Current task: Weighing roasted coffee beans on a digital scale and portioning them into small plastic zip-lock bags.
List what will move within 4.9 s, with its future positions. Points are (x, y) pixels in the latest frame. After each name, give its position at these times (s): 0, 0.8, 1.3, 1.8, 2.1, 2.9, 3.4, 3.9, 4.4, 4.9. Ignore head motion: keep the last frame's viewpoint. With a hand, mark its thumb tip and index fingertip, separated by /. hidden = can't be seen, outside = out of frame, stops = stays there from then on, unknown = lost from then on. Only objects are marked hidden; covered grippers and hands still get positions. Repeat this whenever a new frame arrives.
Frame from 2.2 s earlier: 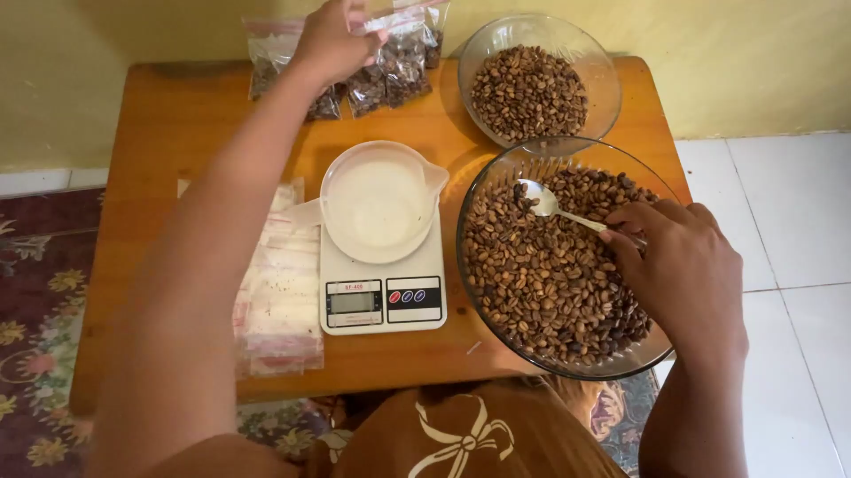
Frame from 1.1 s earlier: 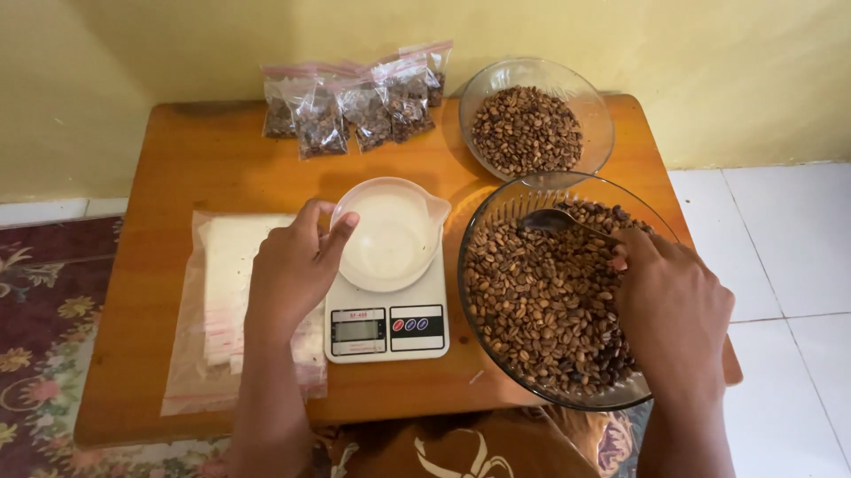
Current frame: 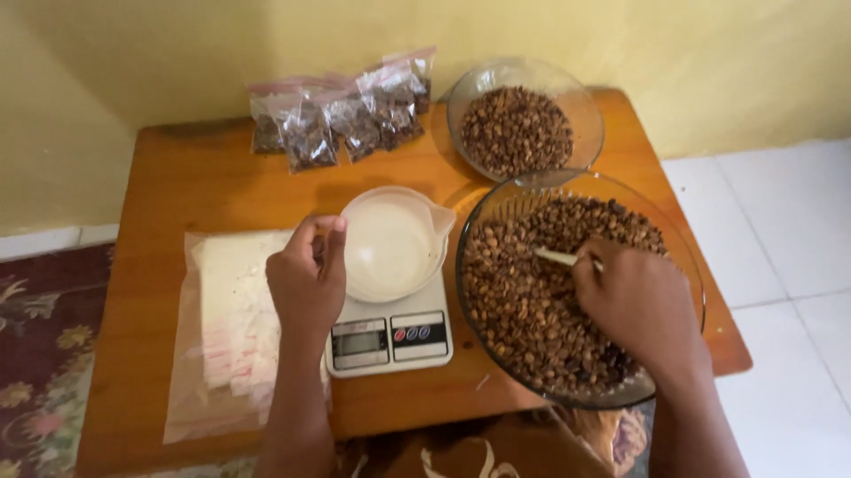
metal spoon: (569, 260) (578, 253) (524, 235) (472, 218) (534, 217) (557, 253) (579, 254) (525, 237) (471, 208) (587, 215)
left hand: (341, 224)/(344, 236) (331, 224)/(336, 225) (351, 236)/(354, 217) (346, 237)/(348, 219) stops
right hand: (588, 256)/(591, 279) (607, 253)/(612, 269) (569, 231)/(576, 260) (514, 233)/(525, 251) (581, 228)/(593, 246) (599, 255)/(607, 280) (630, 262)/(647, 294) (582, 237)/(609, 277) (508, 225)/(523, 244) (635, 226)/(643, 249)

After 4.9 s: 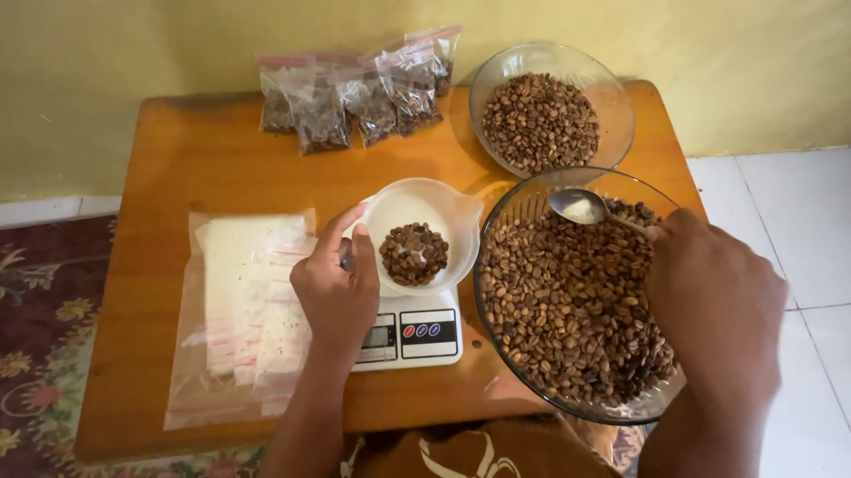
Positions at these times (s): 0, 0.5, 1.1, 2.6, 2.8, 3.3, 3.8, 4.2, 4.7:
metal spoon: (618, 219) (588, 245) (593, 246) (598, 227) (587, 241) (586, 251) (585, 252) (483, 236) (602, 233)
right hand: (671, 235)/(677, 259) (618, 247)/(628, 265) (640, 246)/(650, 285) (641, 252)/(640, 250) (632, 262)/(630, 267) (640, 260)/(644, 289) (646, 265)/(658, 296) (526, 257)/(533, 269) (660, 244)/(669, 264)

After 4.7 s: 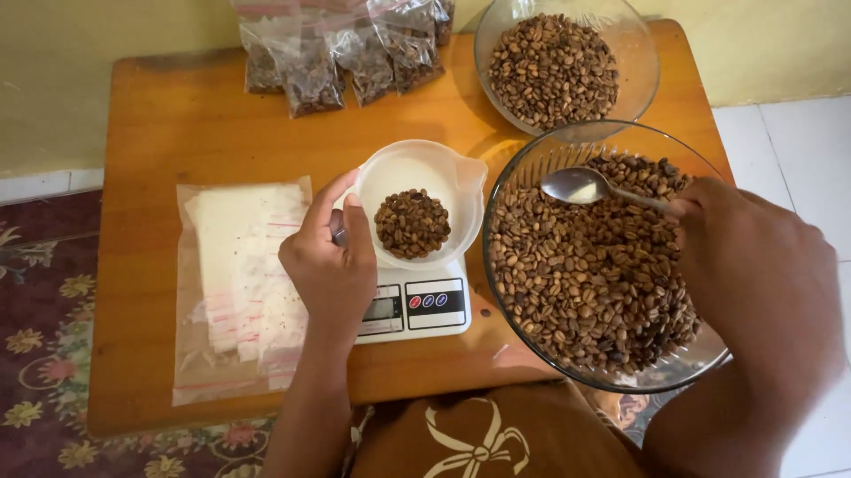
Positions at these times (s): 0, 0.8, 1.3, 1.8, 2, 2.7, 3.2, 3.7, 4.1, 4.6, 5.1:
metal spoon: (622, 194) (604, 214) (627, 209) (508, 208) (487, 196) (620, 186) (606, 216) (600, 224) (600, 228) (615, 234) (617, 237)
translucent plastic measuring cup: (419, 203) (416, 203) (416, 203) (416, 205) (416, 206) (409, 204) (402, 200) stops
small clear zip-lock bag: hidden hidden hidden hidden hidden hidden hidden hidden (297, 261) (299, 253) (189, 196)
left hand: (350, 200)/(356, 178) (348, 199)/(354, 178) (348, 201)/(355, 179) (349, 203)/(354, 179) (350, 201)/(355, 180) (342, 202)/(348, 177) (337, 195)/(330, 170) (296, 198)/(303, 163) (220, 209)/(240, 203) (287, 243)/(256, 227) (176, 211)/(171, 213)
right hand: (688, 205)/(696, 227) (668, 219)/(675, 250) (711, 220)/(724, 268) (568, 218)/(585, 255) (533, 219)/(545, 237) (694, 203)/(703, 243) (660, 221)/(664, 238) (614, 232)/(638, 209) (622, 220)/(625, 214) (602, 221)/(614, 209) (590, 225)/(603, 213)

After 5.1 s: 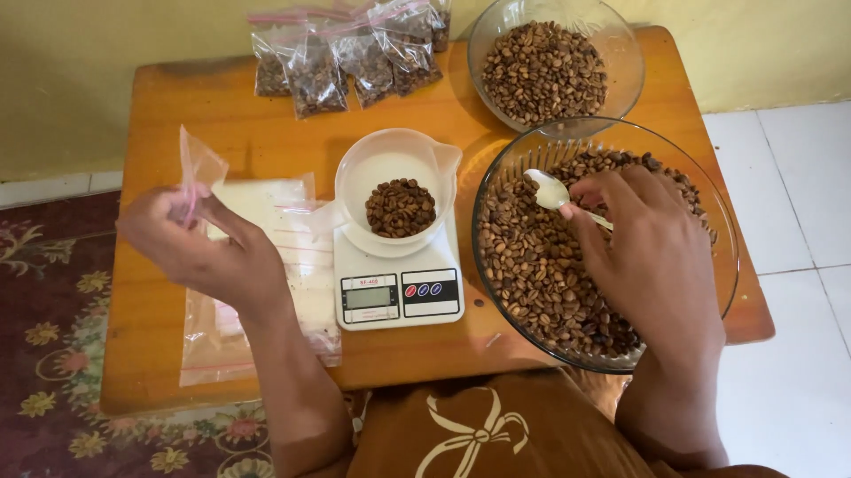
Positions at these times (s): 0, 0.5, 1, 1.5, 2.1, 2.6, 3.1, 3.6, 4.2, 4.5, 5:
small clear zip-lock bag: (199, 173) (384, 241) (468, 250) (471, 287) (483, 263) (480, 254) (474, 249) (469, 273) (473, 279) (461, 262) (464, 258)
left hand: (187, 188)/(183, 192) (341, 256)/(340, 273) (476, 277)/(456, 279) (446, 275)/(463, 266) (483, 272)/(507, 272) (458, 254)/(481, 258) (453, 268)/(471, 262) (451, 275)/(458, 281) (450, 266)/(457, 262) (432, 262)/(437, 258) (390, 255)/(416, 253)
right hand: (567, 207)/(580, 196) (528, 234)/(531, 206) (502, 275)/(481, 266) (486, 286)/(502, 283) (506, 273)/(509, 267) (495, 256)/(485, 251) (495, 256)/(483, 267) (481, 274)/(489, 280) (478, 286)/(488, 258) (479, 281)/(480, 200) (486, 274)/(484, 231)

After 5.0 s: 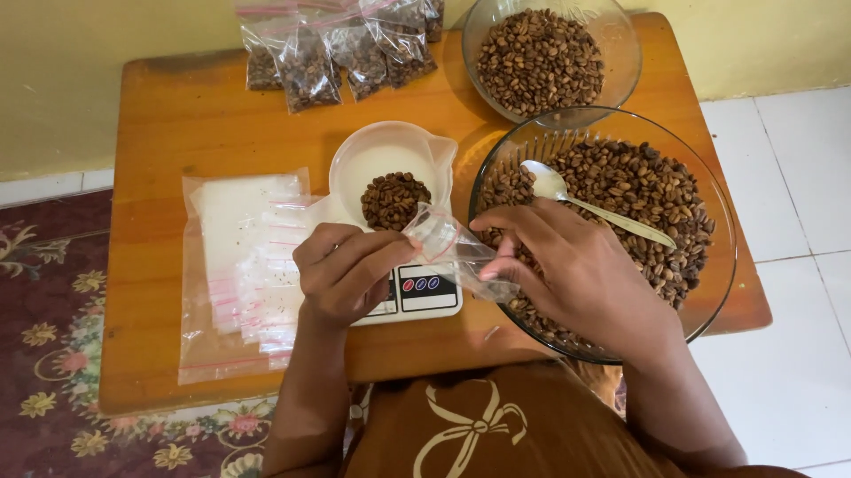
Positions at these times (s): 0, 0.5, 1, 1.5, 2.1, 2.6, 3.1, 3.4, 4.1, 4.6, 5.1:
translucent plastic measuring cup: (390, 181) (390, 181) (390, 181) (390, 181) (390, 181) (390, 181) (390, 181) (390, 181) (373, 172) (376, 176) (401, 156)
small clear zip-lock bag: (459, 252) (445, 224) (443, 251) (482, 264) (481, 289) (463, 255) (477, 283) (491, 238) (494, 198) (483, 215) (477, 231)
left hand: (384, 251)/(411, 248) (379, 245)/(386, 242) (343, 228)/(364, 230) (428, 262)/(430, 267) (424, 280)/(441, 275) (458, 302)/(419, 206) (442, 251)/(447, 249) (362, 225)/(349, 189) (306, 172)/(288, 157) (282, 140)/(259, 94) (352, 86)/(305, 48)
right hand: (482, 268)/(479, 224) (481, 292)/(496, 192) (514, 254)/(495, 195) (496, 268)/(480, 210) (502, 268)/(470, 266) (499, 273)/(494, 256) (511, 267)/(512, 275) (537, 230)/(531, 227) (527, 207)/(537, 202) (482, 245)/(499, 229) (492, 225)/(505, 220)

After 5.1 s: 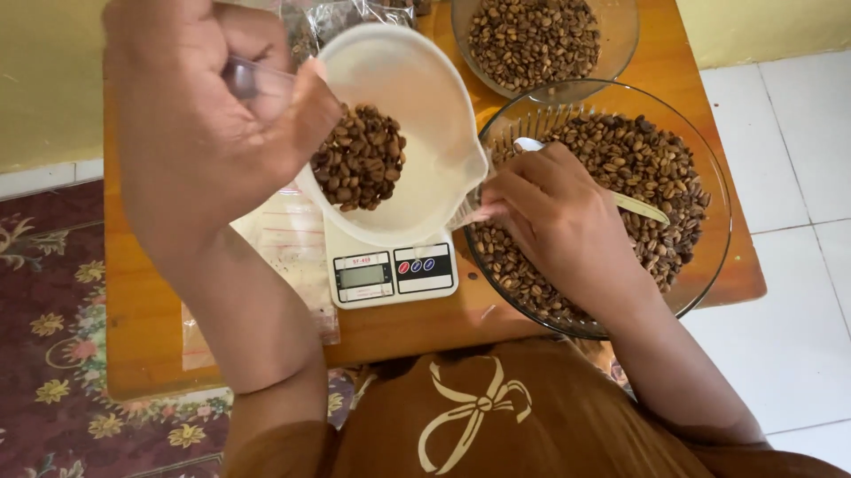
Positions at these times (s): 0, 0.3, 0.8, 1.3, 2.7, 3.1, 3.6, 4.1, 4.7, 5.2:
translucent plastic measuring cup: (386, 135) (387, 147) (412, 166) (410, 218) (429, 235) (351, 94) (357, 100) (371, 109) (372, 114) (381, 120)
small clear zip-lock bag: (468, 210) (461, 196) (456, 199) (452, 215) (456, 228) hidden hidden hidden hidden hidden
left hand: (328, 63)/(276, 24) (333, 88)/(299, 53) (369, 78)/(321, 95) (438, 60)/(469, 34) (503, 104)/(482, 122) (621, 179)/(649, 163) (485, 60)/(569, 43) (510, 103)/(596, 83) (538, 106)/(589, 111) (539, 116)/(606, 112)
right hand: (483, 203)/(496, 198) (474, 206)/(487, 202) (469, 193)/(478, 195) (479, 191)/(479, 198) (469, 201)/(489, 208) (516, 205)/(529, 232) (524, 212)/(536, 238) (529, 213)/(542, 236) (533, 210)/(545, 230) (536, 223)/(549, 244)

